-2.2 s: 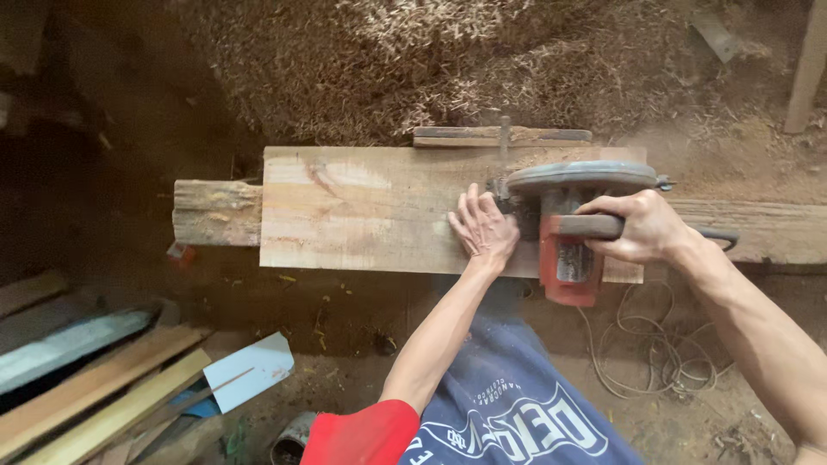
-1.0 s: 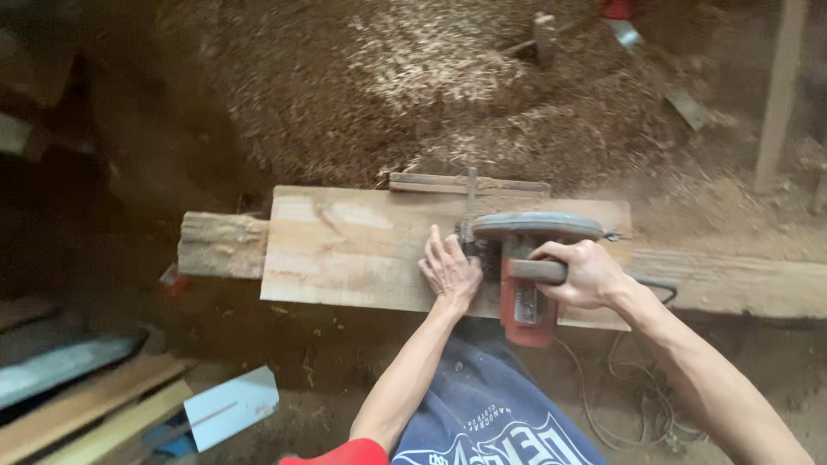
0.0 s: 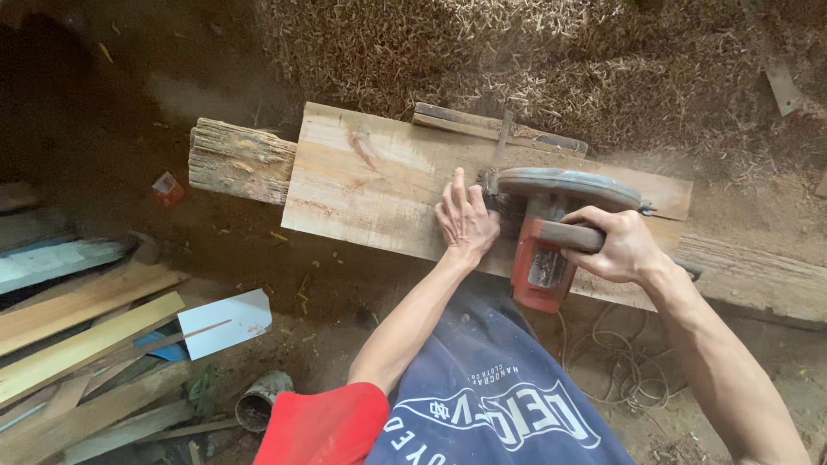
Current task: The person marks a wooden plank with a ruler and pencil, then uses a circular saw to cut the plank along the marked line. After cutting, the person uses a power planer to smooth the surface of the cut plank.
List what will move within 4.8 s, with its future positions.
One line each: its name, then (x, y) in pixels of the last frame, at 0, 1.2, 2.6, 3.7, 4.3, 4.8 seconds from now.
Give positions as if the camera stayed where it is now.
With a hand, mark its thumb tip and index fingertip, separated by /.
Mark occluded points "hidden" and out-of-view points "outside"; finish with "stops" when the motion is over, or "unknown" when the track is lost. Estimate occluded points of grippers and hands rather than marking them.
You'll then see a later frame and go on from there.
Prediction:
red circular saw with guide fence: (553, 226) (537, 224) (519, 233) (512, 230) (511, 224) (503, 222)
wide wooden plank: (446, 207) (492, 228) (533, 235) (563, 233) (585, 239) (603, 228)
left hand: (492, 213)/(475, 187) (469, 217)/(453, 195) (457, 221)/(435, 195) (447, 221)/(427, 204) (446, 212)/(414, 187) (450, 204)/(406, 196)
right hand: (567, 251)/(565, 222) (553, 252)/(550, 225) (528, 262)/(526, 231) (525, 257)/(524, 230) (522, 252)/(520, 223) (518, 253)/(514, 223)

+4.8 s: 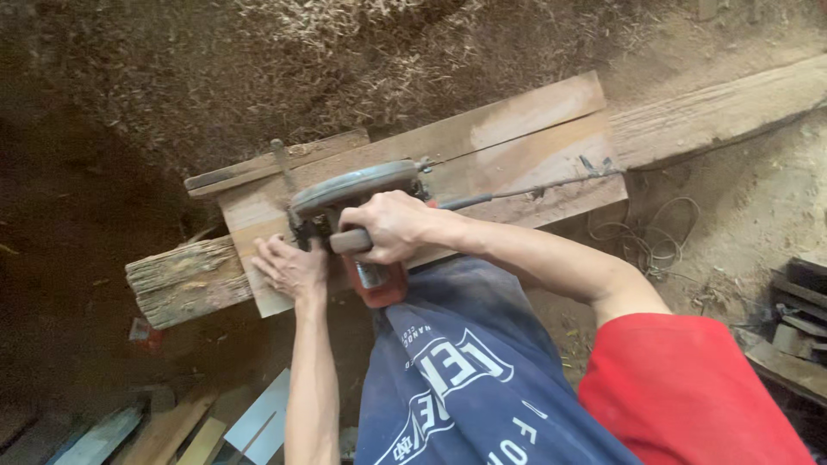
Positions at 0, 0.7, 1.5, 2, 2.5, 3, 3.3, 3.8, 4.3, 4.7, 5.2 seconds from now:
red circular saw with guide fence: (359, 226) (364, 220) (348, 221) (339, 224) (327, 227) (325, 226) (316, 226) (305, 246) (294, 262) (280, 264) (256, 272)
wide wooden plank: (446, 194) (450, 204) (482, 217) (477, 213) (459, 218) (455, 199) stops
left hand: (317, 227)/(275, 237) (329, 230)/(278, 234) (338, 225)/(296, 227) (329, 228)/(296, 227) (314, 237)/(287, 230) (313, 234)/(268, 225) (301, 236)/(263, 233) (259, 258)/(232, 270) (234, 277)/(208, 287) (233, 284)/(217, 293) (229, 279)/(225, 283)
right hand: (358, 256)/(345, 231) (361, 253)/(344, 225) (341, 252)/(337, 224) (326, 257)/(321, 227) (312, 261)/(301, 233) (308, 258)/(299, 230) (296, 258)/(284, 232) (299, 275)/(279, 254) (295, 305)/(285, 282) (279, 312)/(273, 288) (463, 178)/(462, 178)

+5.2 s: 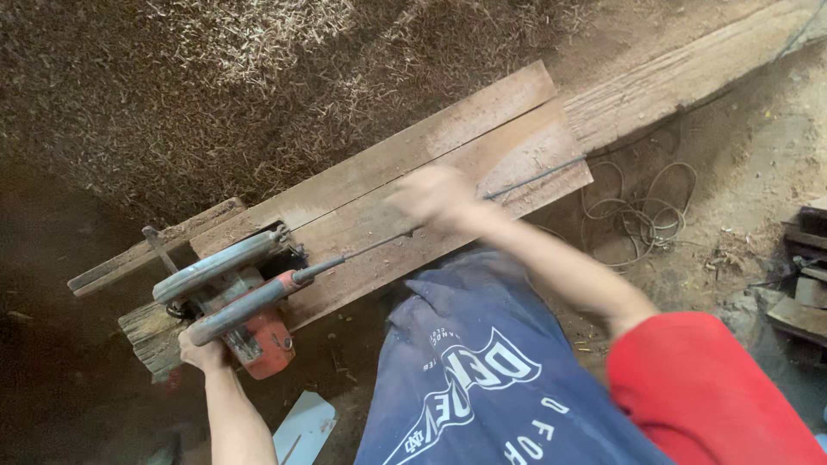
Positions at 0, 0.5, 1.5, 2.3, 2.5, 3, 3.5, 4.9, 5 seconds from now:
red circular saw with guide fence: (236, 300) (226, 289) (208, 274) (205, 281) (206, 282) (191, 293) (231, 238) (545, 85) (551, 80)
wide wooden plank: (394, 226) (394, 226) (394, 226) (394, 226) (394, 226) (394, 226) (394, 226) (303, 235) (305, 235)
left hand: (210, 310)/(209, 313) (195, 296)/(194, 301) (206, 261)/(201, 278) (200, 273)/(175, 288) (195, 276)/(172, 293) (200, 314)/(195, 321) (296, 352)/(305, 353) (369, 220)/(321, 223) (370, 220)/(320, 222)
right hand: (395, 205)/(400, 201) (583, 193)/(565, 167) (189, 315)/(178, 282) (200, 319)/(171, 296) (202, 321)/(169, 299) (214, 311)/(209, 296) (276, 253)/(255, 230) (578, 124)/(550, 93) (586, 126)/(557, 96)

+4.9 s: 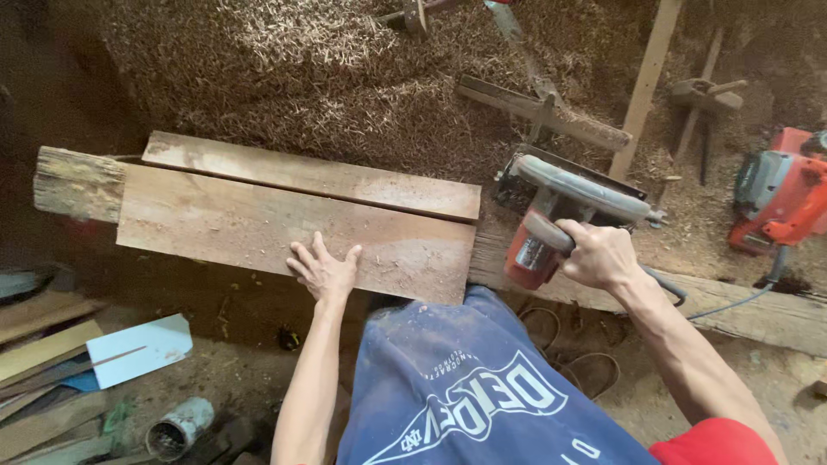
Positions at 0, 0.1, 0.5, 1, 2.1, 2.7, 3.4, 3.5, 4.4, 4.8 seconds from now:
red circular saw with guide fence: (562, 217) (563, 215) (567, 215) (582, 182) (567, 176) stops
wide wooden plank: (297, 235) (299, 236) (302, 233) (297, 239) (277, 254) (274, 253) (277, 245) stops
narrow wooden strip: (314, 176) (314, 176) (314, 176) (314, 176) (314, 176) (295, 185) outside stops
left hand: (359, 249)/(313, 231) (360, 250)/(313, 231) (360, 250)/(315, 232) (354, 244)/(309, 233) (326, 228)/(291, 241) (326, 224)/(286, 238) (331, 224)/(293, 234) (319, 226)/(281, 237) (270, 237)/(269, 248) (302, 216)/(255, 257)
right hand: (564, 252)/(554, 222) (566, 256)/(555, 226) (579, 255)/(564, 219) (610, 225)/(595, 190) (373, 170)/(387, 160) (363, 214)/(381, 199) (331, 95)/(346, 88) (359, 203)/(373, 186) (424, 253)/(418, 221) (426, 250)/(424, 227)

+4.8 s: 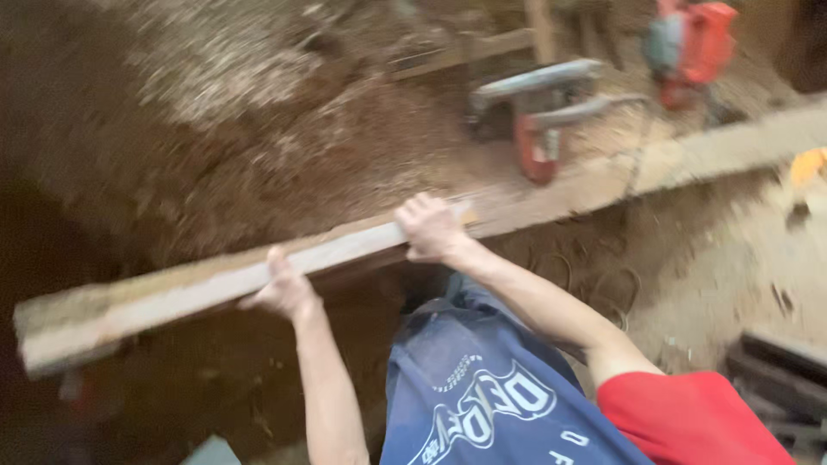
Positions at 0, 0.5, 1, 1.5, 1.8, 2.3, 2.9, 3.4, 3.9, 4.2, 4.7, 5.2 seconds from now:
wide wooden plank: (258, 282) (287, 284) (139, 398) (226, 407) (203, 415) (188, 425) outside outside (235, 358) (184, 371) (244, 358) (218, 367)
red power planer: (689, 49) (689, 49) (689, 49) (588, 110) (540, 139) (475, 178) (461, 215) (461, 232) (406, 317) (293, 376) (130, 442) (327, 378)
left hand: (283, 246)/(241, 306) (280, 263)/(248, 313) (323, 290)/(264, 349) (376, 294)/(328, 337) (373, 288)/(328, 333) (376, 296)/(332, 330) outside (351, 310)/(285, 361) (403, 257)/(362, 285) (412, 269)/(396, 268) (405, 293)/(368, 283) (416, 295)/(390, 282)
right hand: (416, 243)/(409, 221) (418, 249)/(412, 216) (564, 118)/(570, 105) (495, 142)/(495, 136) (494, 144)/(492, 141) (485, 183)/(482, 182) (448, 184)/(449, 193) (439, 181)/(433, 187) (423, 280)/(426, 278) (302, 325)/(317, 321) (117, 370)/(141, 364) (352, 344)/(351, 332)

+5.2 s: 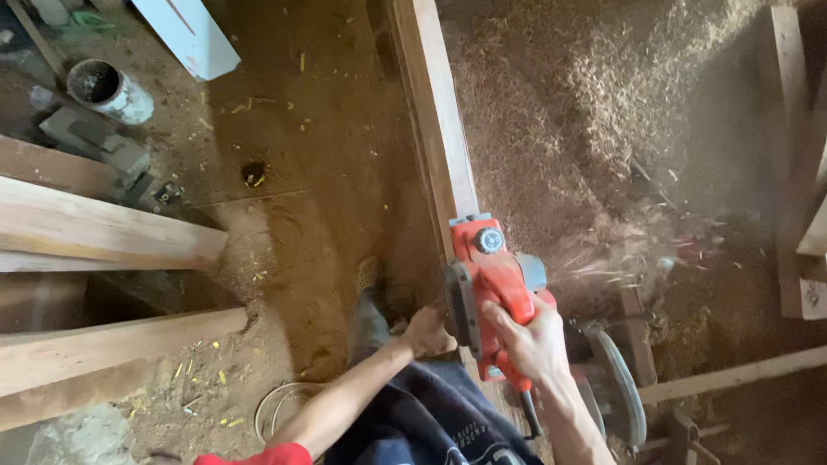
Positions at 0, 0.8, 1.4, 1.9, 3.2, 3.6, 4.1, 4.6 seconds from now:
wide wooden plank: (448, 161) (456, 171) (454, 157) (452, 137) (457, 172) (442, 135) (444, 92) (467, 125)
red power planer: (495, 297) (436, 51) (506, 294) (472, 114) (447, 78) (473, 183) (476, 151) outside
left hand: (453, 336)/(460, 306) (455, 274)/(444, 268) (445, 312)/(418, 302) (499, 271)/(472, 242) (497, 261)/(464, 225) (472, 347)/(459, 299) (494, 287)/(485, 260) (504, 213)/(494, 217)
right hand: (490, 307)/(491, 300) (435, 25)/(455, 21) (514, 328)/(532, 300) (479, 115)/(495, 89) (454, 52)/(461, 38) (484, 179)/(496, 146) (486, 148)/(495, 127) outside

